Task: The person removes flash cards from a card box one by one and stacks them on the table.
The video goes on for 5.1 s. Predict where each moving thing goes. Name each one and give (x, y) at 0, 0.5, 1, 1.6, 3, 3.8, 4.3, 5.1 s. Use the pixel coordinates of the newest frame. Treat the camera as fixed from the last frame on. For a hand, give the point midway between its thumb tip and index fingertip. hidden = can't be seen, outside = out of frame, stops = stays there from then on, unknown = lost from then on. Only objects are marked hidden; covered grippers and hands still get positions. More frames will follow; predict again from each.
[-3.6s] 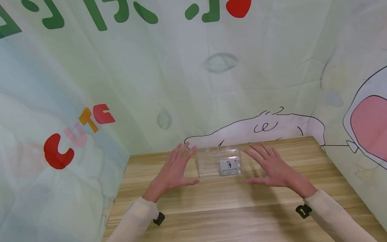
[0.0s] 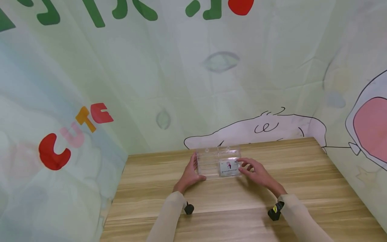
pale blue grandmother flash card: (229, 167) (229, 167) (229, 167) (229, 167) (230, 168) (229, 168) (232, 166) (245, 168)
right hand: (230, 164) (230, 164) (230, 164) (231, 164) (230, 165) (228, 167) (230, 162) (239, 162)

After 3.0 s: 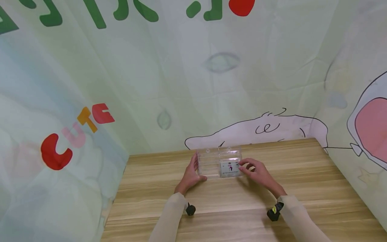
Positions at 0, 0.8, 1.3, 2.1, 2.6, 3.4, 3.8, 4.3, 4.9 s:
pale blue grandmother flash card: (230, 169) (230, 169) (233, 166) (246, 169) (254, 175) (256, 184) stops
right hand: (231, 166) (229, 167) (231, 162) (240, 162) (247, 168) (249, 179) (248, 182) stops

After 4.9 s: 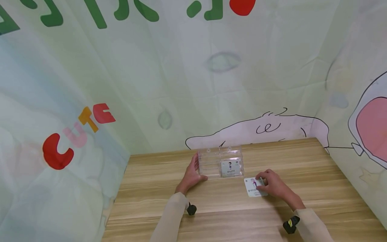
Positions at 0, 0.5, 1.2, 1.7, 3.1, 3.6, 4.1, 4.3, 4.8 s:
right hand: (248, 183) (246, 178) (235, 168) (230, 166) stops

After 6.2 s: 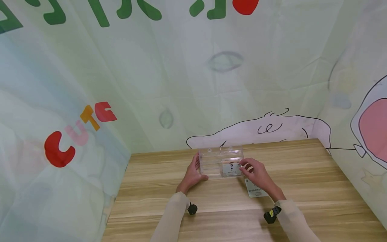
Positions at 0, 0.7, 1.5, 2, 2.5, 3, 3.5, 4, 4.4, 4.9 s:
pale blue aunt flash card: (232, 169) (232, 169) (232, 169) (232, 169) (232, 169) (232, 167) (235, 168) (238, 166) (242, 167) (248, 170)
right hand: (231, 166) (232, 166) (232, 165) (231, 167) (229, 168) (229, 166) (231, 163) (232, 162) (236, 162) (241, 165)

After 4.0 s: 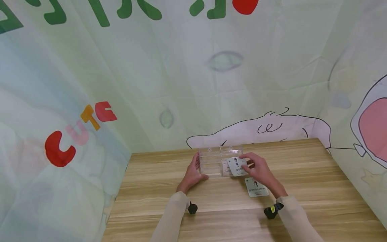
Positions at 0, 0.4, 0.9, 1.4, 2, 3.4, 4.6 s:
pale blue aunt flash card: (238, 166) (242, 167) (248, 170) (253, 177) (257, 184) stops
right hand: (232, 161) (236, 162) (241, 165) (246, 171) (249, 177) (250, 181) (249, 181)

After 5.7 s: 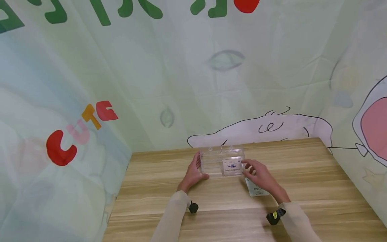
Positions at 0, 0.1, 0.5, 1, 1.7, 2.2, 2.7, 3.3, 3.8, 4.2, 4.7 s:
pink helicopter flash card: (233, 167) (233, 167) (233, 167) (233, 167) (233, 167) (233, 168) (233, 169) (234, 166) (238, 166) (241, 168) (246, 169)

